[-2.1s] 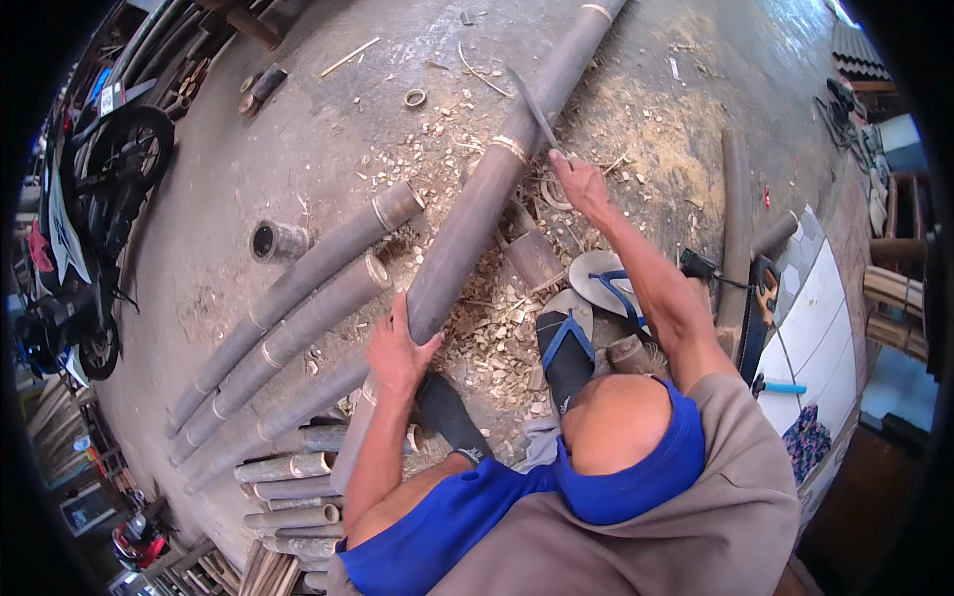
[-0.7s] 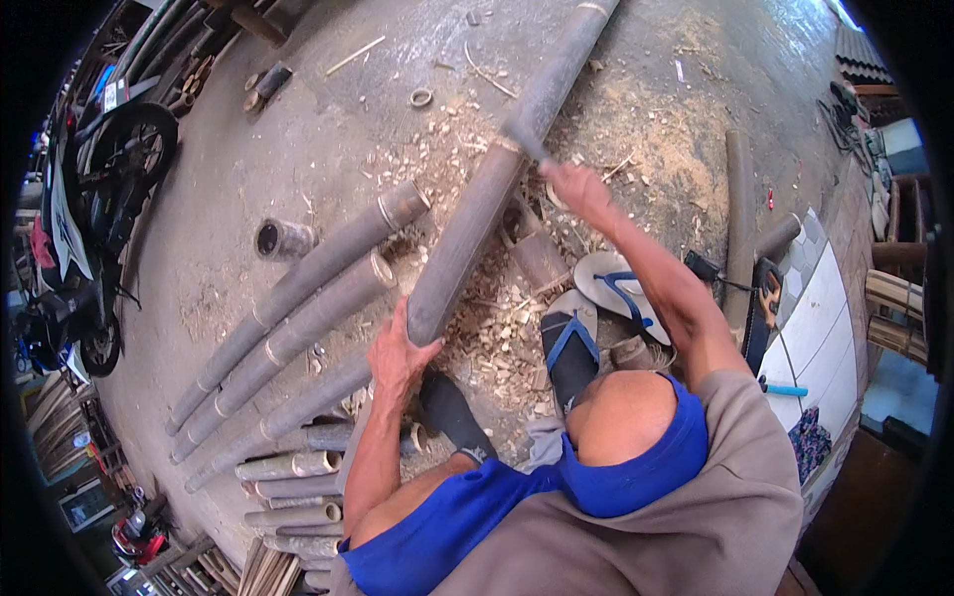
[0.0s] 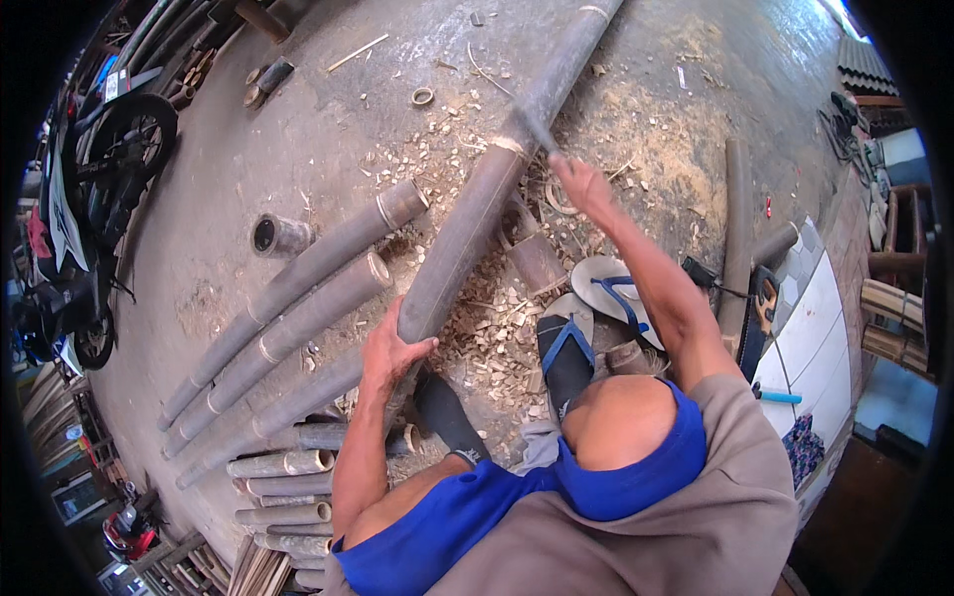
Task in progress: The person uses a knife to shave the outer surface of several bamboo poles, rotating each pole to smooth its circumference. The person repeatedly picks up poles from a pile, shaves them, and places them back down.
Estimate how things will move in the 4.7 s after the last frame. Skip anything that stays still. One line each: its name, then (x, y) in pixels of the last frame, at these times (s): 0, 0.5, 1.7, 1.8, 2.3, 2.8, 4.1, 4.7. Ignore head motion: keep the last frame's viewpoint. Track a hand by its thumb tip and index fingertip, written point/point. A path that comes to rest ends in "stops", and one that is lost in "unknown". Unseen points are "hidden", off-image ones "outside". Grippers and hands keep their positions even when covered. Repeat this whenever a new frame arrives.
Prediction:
long knife: (538, 130) (520, 150) (588, 130) (598, 136) (638, 182) (606, 164) (556, 171) (535, 196)
long dark bamboo pole: (471, 213) (464, 217) (477, 213) (487, 217) (524, 214) (485, 271) (496, 244) (497, 244)
left hand: (435, 347)/(400, 298) (431, 345)/(399, 300) (436, 365)/(399, 318) (444, 390)/(408, 340) (436, 438)/(399, 399) (481, 324)/(449, 266) (485, 323)/(445, 276) (484, 326)/(447, 277)
right hand: (540, 174)/(562, 186) (534, 182)/(557, 191) (592, 147)/(577, 179) (601, 159)/(585, 192) (639, 201)/(617, 228) (604, 209)/(611, 227) (557, 224)/(582, 230) (548, 237)/(573, 243)

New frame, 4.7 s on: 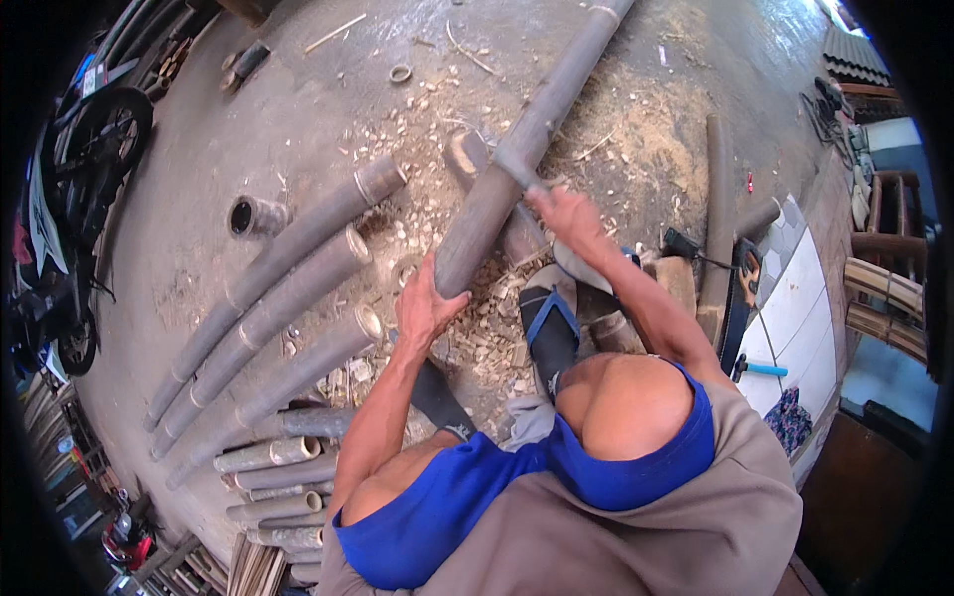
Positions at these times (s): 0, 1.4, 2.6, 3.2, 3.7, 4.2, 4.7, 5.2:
long knife: (519, 171) (488, 208) (555, 123) (506, 183) (529, 144) (547, 121) (535, 148) (524, 164)
right hand: (532, 212)/(557, 218) (531, 214)/(556, 210) (555, 181)/(572, 193) (528, 209)/(552, 212) (538, 195)/(560, 201) (549, 176)/(560, 186) (536, 193)/(558, 202) (539, 193)/(557, 202)

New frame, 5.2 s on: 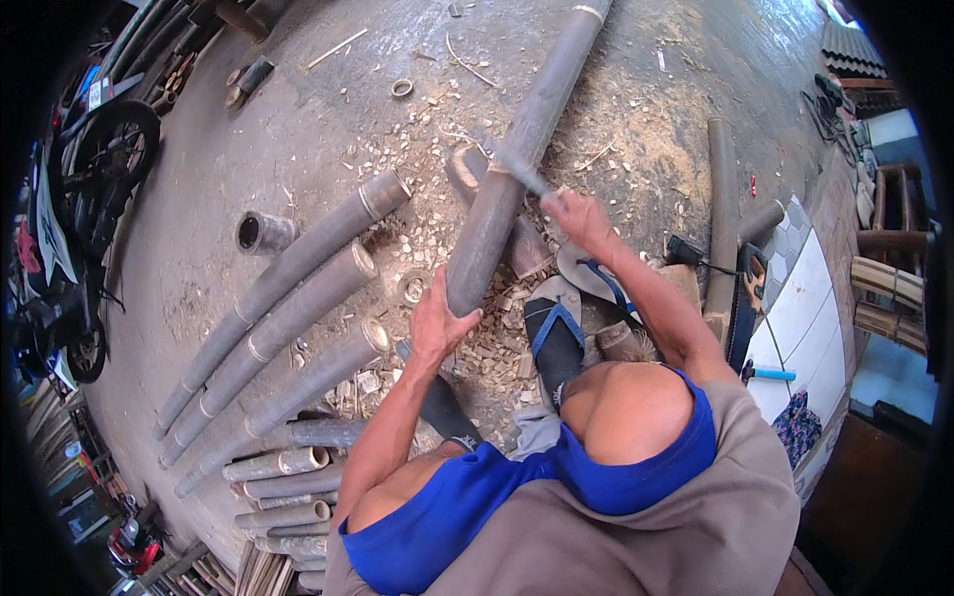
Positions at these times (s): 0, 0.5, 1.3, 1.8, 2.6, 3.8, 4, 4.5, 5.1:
long knife: (523, 173) (507, 191) (517, 185) (485, 206) (487, 211) (547, 135) (526, 170) (508, 189) (552, 124)
right hand: (539, 201)/(559, 209) (532, 217)/(558, 217) (539, 204)/(564, 211) (527, 217)/(554, 216) (526, 217)/(549, 216) (544, 187)/(561, 197) (537, 198)/(557, 204) (535, 208)/(560, 213) (547, 183)/(567, 192)

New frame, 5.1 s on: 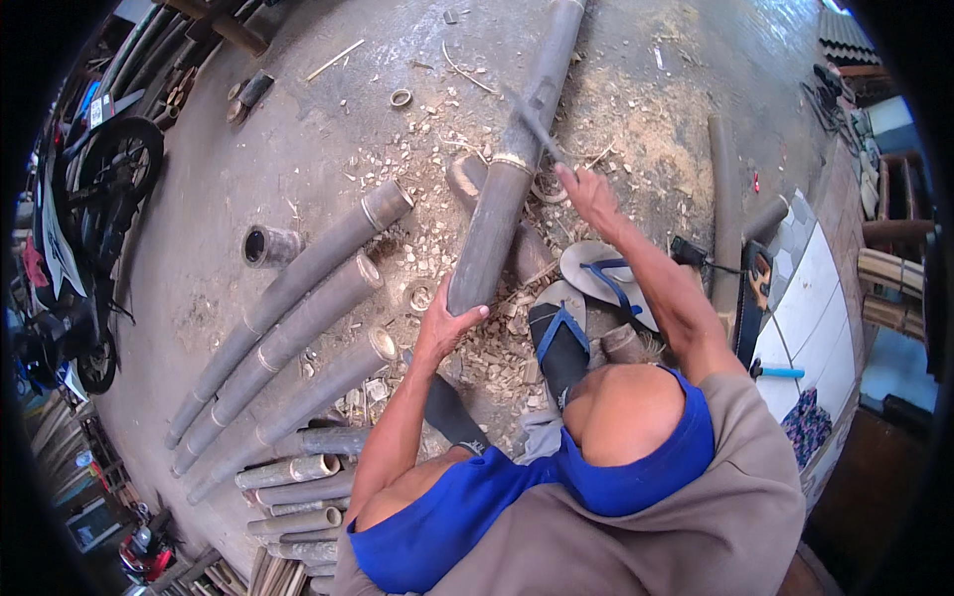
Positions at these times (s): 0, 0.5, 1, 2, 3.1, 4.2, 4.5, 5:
long knife: (540, 131) (510, 164) (526, 166) (620, 148) (579, 211) stops
long dark bamboo pole: (492, 223) (489, 221) (490, 220) (495, 211) (291, 352) (290, 382) (281, 392) (233, 455)
left hand: (482, 314)/(449, 276) (477, 311)/(454, 277) (475, 306)/(457, 276) (482, 311)/(448, 276) (271, 506)/(274, 515) (268, 380)/(283, 359) (259, 399)/(276, 407) (398, 316)/(350, 294)
right hand: (540, 190)/(562, 197) (531, 206)/(558, 211) (538, 200)/(561, 205) (611, 178)/(621, 190) (397, 171)/(383, 183) (472, 250)/(412, 215) (484, 248)/(430, 213) (383, 297)/(351, 263)

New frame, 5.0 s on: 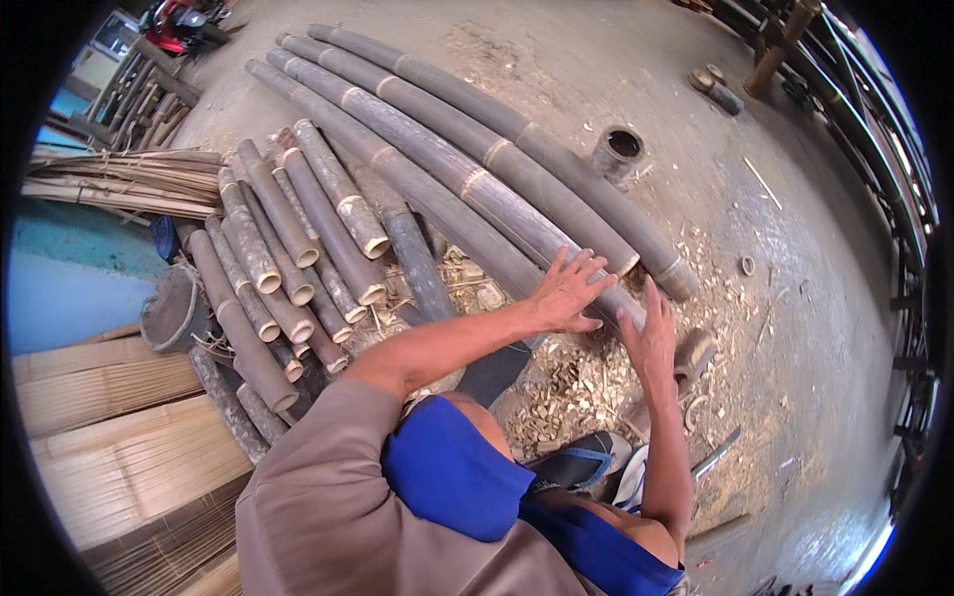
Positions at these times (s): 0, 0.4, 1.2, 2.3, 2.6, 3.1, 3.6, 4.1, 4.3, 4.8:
long knife: (713, 457) (713, 457) (713, 457) (713, 457) (720, 467) (695, 473) (722, 473) (708, 460) (701, 454) (666, 479)
long dark bamboo pole: (432, 153) (441, 165) (396, 125) stops
long dark bamboo pole: (391, 167) (391, 167) (391, 167) (433, 191) (463, 221) (464, 211) (459, 213) stops
left hand: (595, 324)/(614, 275) (616, 354)/(645, 308) (564, 293)/(613, 278) (551, 323)/(594, 291) (615, 385)/(664, 360) (587, 357)/(616, 321) (597, 354)/(611, 319) (584, 350)/(614, 315) (591, 353)/(612, 320) (572, 338)/(608, 303)
right hand: (623, 316)/(651, 281) (630, 413)/(651, 404) (602, 417)/(618, 403) (657, 441)/(677, 442) (676, 466)/(694, 475) (671, 484)/(677, 492) (698, 473)/(692, 486) (682, 462)/(670, 479) (679, 461)/(673, 478) (683, 413)/(719, 392)

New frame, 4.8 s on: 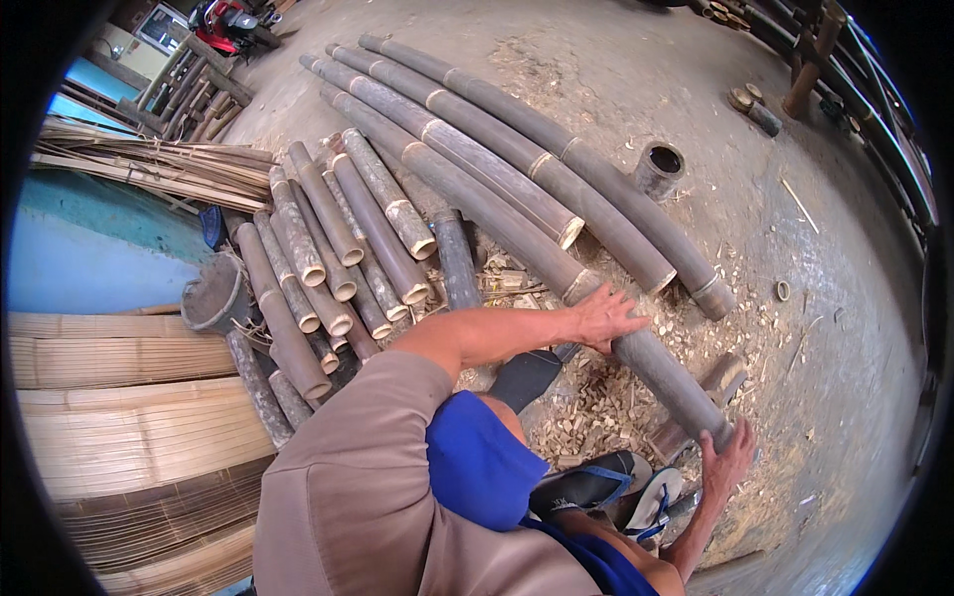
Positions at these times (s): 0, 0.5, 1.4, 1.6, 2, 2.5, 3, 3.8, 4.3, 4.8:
long knife: (683, 505) (683, 505) (744, 489) (732, 442) (718, 444) (708, 423) (726, 444) (736, 457) (763, 483) hidden
long dark bamboo pole: (499, 221) (502, 218) (560, 266) stops
left hand: (604, 355)/(643, 322) (606, 356)/(632, 324) (614, 364)/(644, 327) (614, 360)/(650, 329) stops
right hand: (708, 439)/(746, 420) (698, 455)/(733, 417) (705, 497)/(698, 505) (693, 470)/(684, 486) (698, 468)/(694, 484) (693, 466)/(683, 483) (704, 473)/(697, 487) (705, 481)/(710, 482) (719, 480)/(710, 494) (715, 476)/(700, 490)

